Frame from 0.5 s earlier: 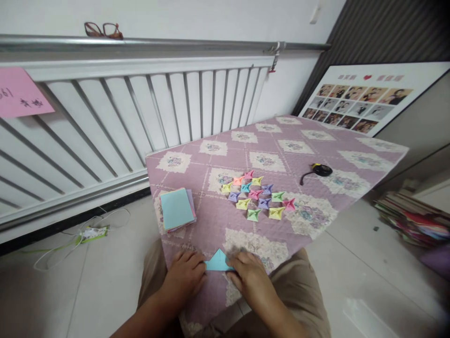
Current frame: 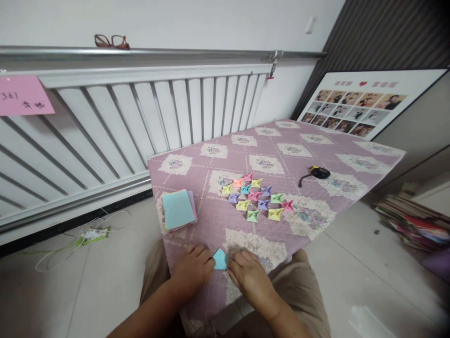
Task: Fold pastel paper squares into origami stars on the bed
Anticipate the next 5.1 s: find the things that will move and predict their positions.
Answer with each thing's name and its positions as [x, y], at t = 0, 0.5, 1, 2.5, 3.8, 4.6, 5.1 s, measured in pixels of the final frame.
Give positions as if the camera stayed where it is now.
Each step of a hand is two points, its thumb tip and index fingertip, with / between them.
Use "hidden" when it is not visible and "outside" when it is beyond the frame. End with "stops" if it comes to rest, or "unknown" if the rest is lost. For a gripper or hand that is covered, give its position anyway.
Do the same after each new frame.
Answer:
light blue folded origami paper: [220, 260] [222, 259] [234, 288] [237, 291] [236, 276] [235, 294] [237, 295]
left hand: [213, 268]/[212, 265] [213, 262]/[216, 263] [226, 283]/[228, 287] [234, 278]/[235, 282] [231, 275]/[234, 282] [232, 276]/[234, 284] [234, 277]/[231, 278]
right hand: [228, 267]/[230, 268] [228, 267]/[226, 264] [231, 271]/[235, 278] [235, 272]/[235, 274] [234, 273]/[232, 279] [234, 269]/[237, 282] [231, 270]/[239, 280]

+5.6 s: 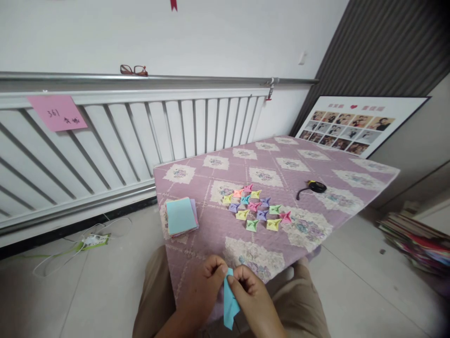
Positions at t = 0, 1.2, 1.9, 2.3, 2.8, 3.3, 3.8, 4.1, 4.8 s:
light blue folded origami paper: [230, 300] [227, 299] [230, 297] [230, 301] [228, 307] [227, 311] [226, 313] [225, 315] [229, 309]
right hand: [225, 273]/[235, 288] [230, 279]/[231, 287] [233, 276]/[235, 288] [236, 277]/[233, 285] [236, 281]/[234, 286] [236, 282]/[234, 290] [236, 286]/[233, 288] [235, 288]/[234, 291] [230, 282]/[236, 296]

